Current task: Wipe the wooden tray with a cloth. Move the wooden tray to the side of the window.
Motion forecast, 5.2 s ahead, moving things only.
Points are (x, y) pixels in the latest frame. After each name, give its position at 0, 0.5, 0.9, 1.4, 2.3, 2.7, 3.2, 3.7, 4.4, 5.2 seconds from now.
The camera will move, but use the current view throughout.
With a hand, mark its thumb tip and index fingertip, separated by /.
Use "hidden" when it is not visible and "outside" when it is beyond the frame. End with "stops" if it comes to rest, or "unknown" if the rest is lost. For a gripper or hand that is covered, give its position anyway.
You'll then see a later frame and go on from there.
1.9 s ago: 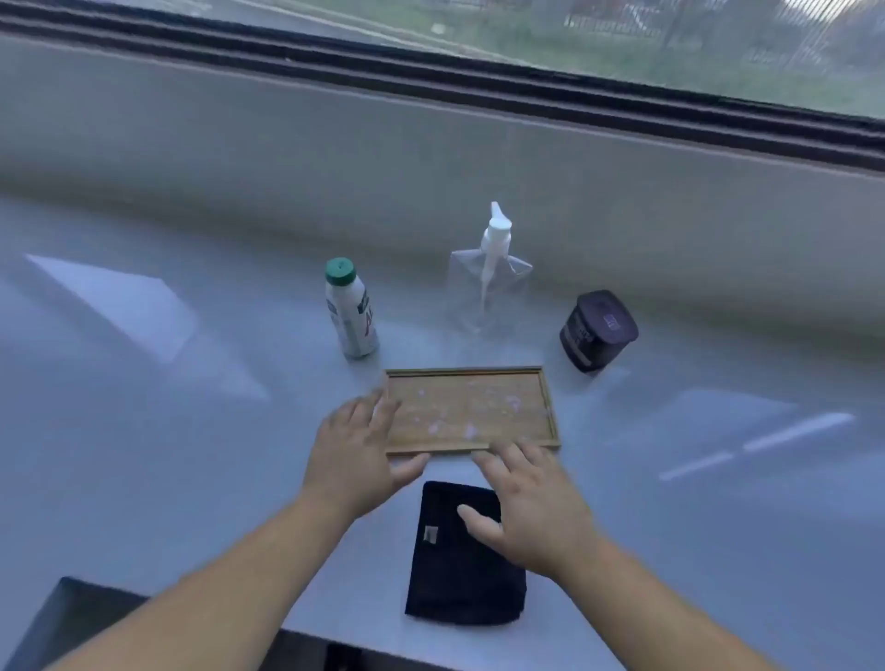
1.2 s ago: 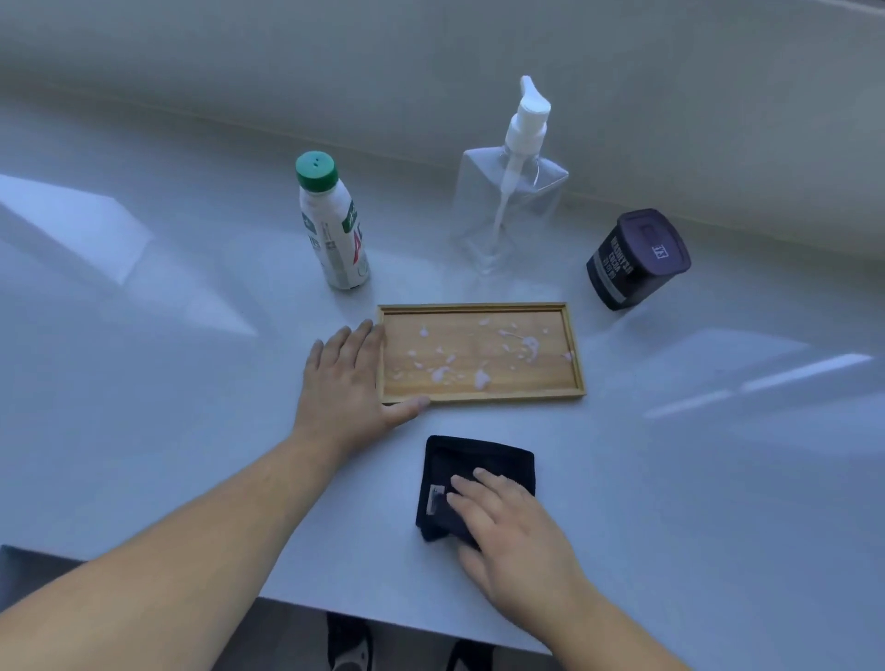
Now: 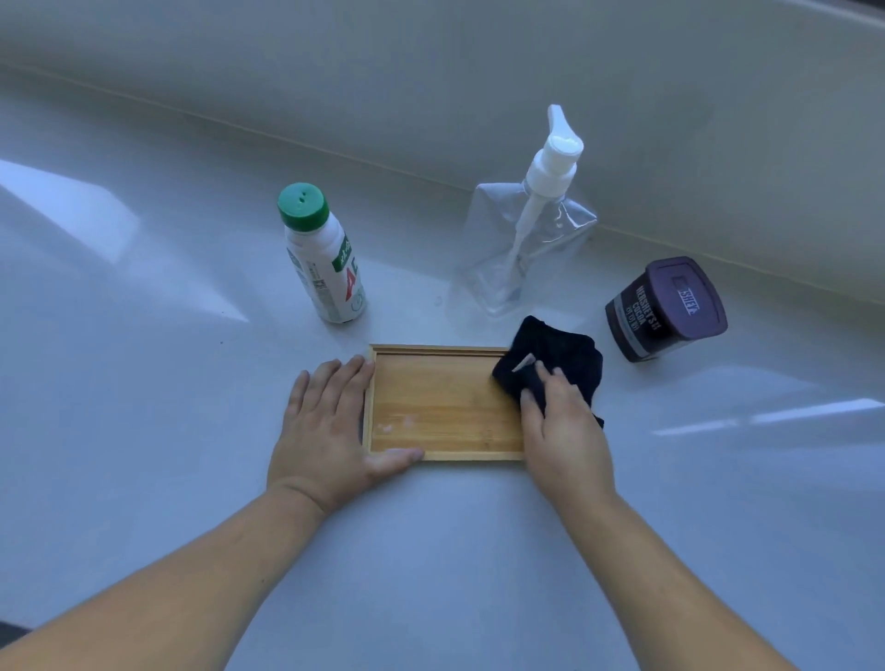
dark navy cloth: (550, 368) (408, 406) (567, 407) (407, 415) (417, 396) (490, 453) (442, 524) stops
rectangular wooden tray: (480, 404) (480, 404) (480, 404) (480, 404) (480, 404) (480, 404) (480, 404) (466, 399) (591, 433) (795, 416)
left hand: (418, 449)/(363, 364) (388, 430)/(363, 359) (421, 454)/(362, 363) (391, 431)/(360, 360) (404, 437)/(358, 363) (422, 444)/(361, 361) (413, 438)/(360, 360) (371, 408)/(368, 373) (490, 428)/(485, 405) (838, 419)/(808, 409)
right hand: (532, 392)/(543, 363) (395, 443)/(409, 456) (580, 434)/(595, 454) (403, 444)/(426, 461) (418, 435)/(422, 426) (481, 545)/(473, 486) (503, 513)/(518, 465) (606, 389)/(580, 388) (862, 497)/(759, 466) outside

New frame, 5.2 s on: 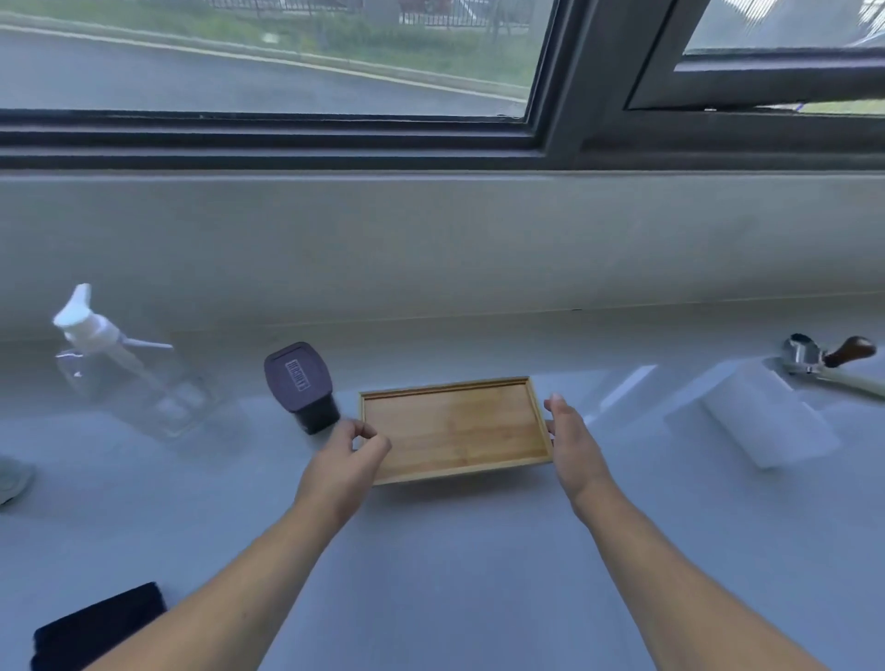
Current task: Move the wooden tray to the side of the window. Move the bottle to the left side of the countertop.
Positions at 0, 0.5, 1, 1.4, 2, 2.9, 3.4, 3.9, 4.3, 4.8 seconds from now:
rectangular wooden tray: (454, 429) (456, 361) (450, 352) (450, 350) (462, 343) stops
white bottle with green cap: (11, 479) (11, 479) (11, 479) (11, 479) (11, 479) (11, 479) outside outside hidden hidden
left hand: (381, 443)/(378, 438) (407, 355)/(398, 361) (403, 339)/(394, 348) (411, 332)/(397, 334) (271, 413)/(253, 381) outside outside outside unknown
right hand: (558, 395)/(538, 398) (546, 318)/(529, 333) (534, 307)/(520, 321) (529, 314)/(531, 318) (346, 399)/(374, 359) outside outside outside outside unknown

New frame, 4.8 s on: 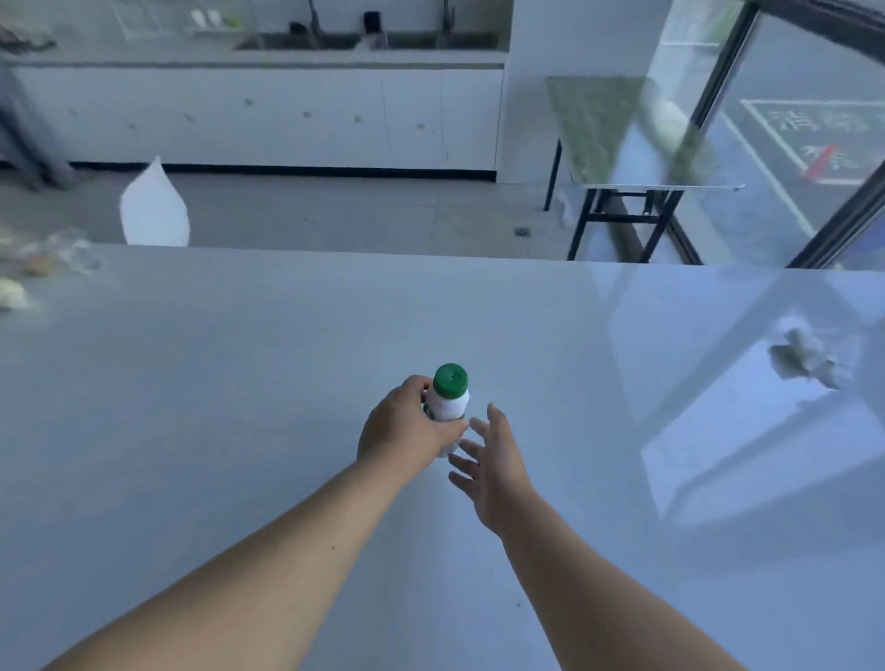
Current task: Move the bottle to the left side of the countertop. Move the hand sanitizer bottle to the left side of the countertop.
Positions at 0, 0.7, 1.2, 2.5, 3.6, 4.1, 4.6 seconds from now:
white bottle with green cap: (447, 410) (420, 423) (404, 425) stops
clear sanitizer pump bottle: hidden hidden hidden hidden (718, 474) (540, 433) (534, 434)
left hand: (467, 418)/(439, 395) (437, 436)/(404, 402) (675, 539)/(635, 474) unknown
right hand: (485, 410)/(465, 422) (445, 437)/(443, 460) (753, 559)/(779, 521) unknown

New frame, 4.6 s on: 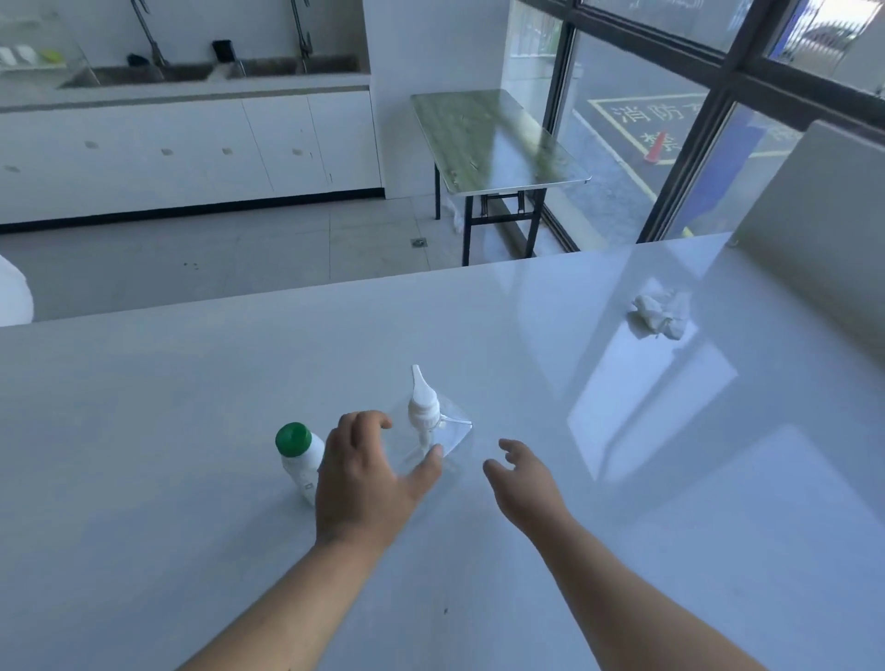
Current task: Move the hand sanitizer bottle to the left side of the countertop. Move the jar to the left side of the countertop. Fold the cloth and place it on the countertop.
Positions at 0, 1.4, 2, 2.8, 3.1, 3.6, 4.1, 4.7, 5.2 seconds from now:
dark jar with purple lid: hidden hidden hidden outside (612, 467) (542, 444) (547, 468) (547, 468) hidden

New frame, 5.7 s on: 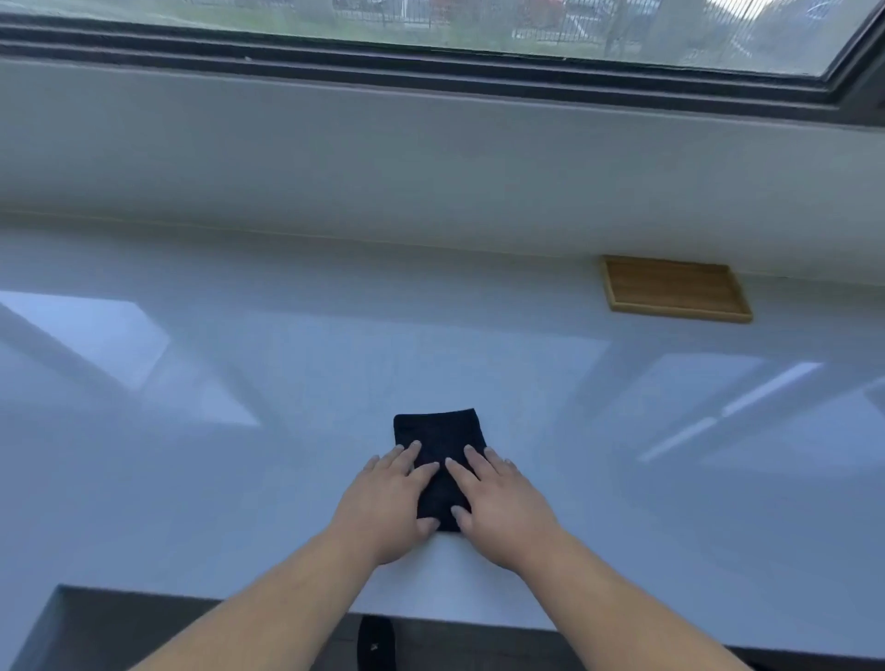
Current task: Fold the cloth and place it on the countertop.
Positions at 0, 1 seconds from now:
dark navy cloth: (440, 465) (455, 395)
left hand: (437, 515)/(434, 454) (464, 358)/(445, 329)
right hand: (455, 502)/(452, 452) (471, 355)/(480, 328)

